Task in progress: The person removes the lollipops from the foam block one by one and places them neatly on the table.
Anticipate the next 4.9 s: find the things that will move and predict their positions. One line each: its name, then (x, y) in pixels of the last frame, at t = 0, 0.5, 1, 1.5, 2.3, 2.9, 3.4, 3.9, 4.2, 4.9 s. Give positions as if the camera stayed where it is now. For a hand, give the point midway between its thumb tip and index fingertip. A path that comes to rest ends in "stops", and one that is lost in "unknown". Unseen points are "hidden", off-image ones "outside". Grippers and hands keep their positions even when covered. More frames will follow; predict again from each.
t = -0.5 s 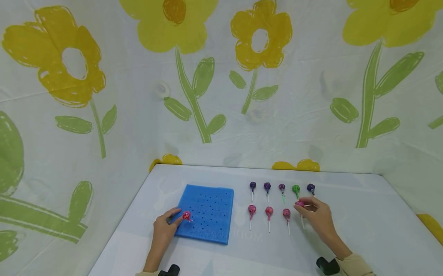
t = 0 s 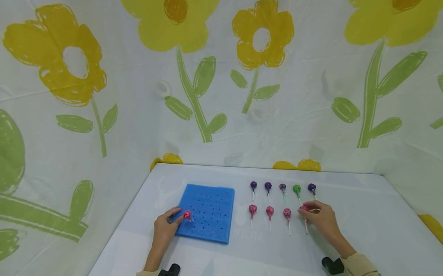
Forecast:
right hand: (300, 209) (301, 212) (302, 216) (302, 216) (295, 209) (267, 207) (242, 209) (223, 211) (216, 214) (198, 218)

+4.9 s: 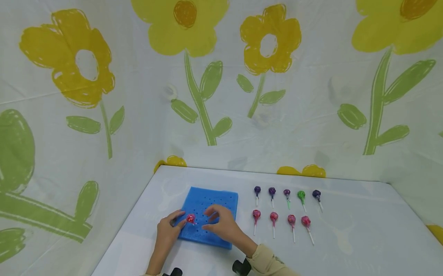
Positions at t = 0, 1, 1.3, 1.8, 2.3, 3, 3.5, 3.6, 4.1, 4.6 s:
red-pink lollipop: (191, 219) (191, 219) (192, 218) (200, 210) (222, 206) (246, 201) (263, 200) (266, 200) (277, 200) (290, 202)
right hand: (201, 221) (187, 220) (187, 219) (195, 211) (216, 208) (243, 202) (260, 199) (262, 199) (274, 200) (289, 202)

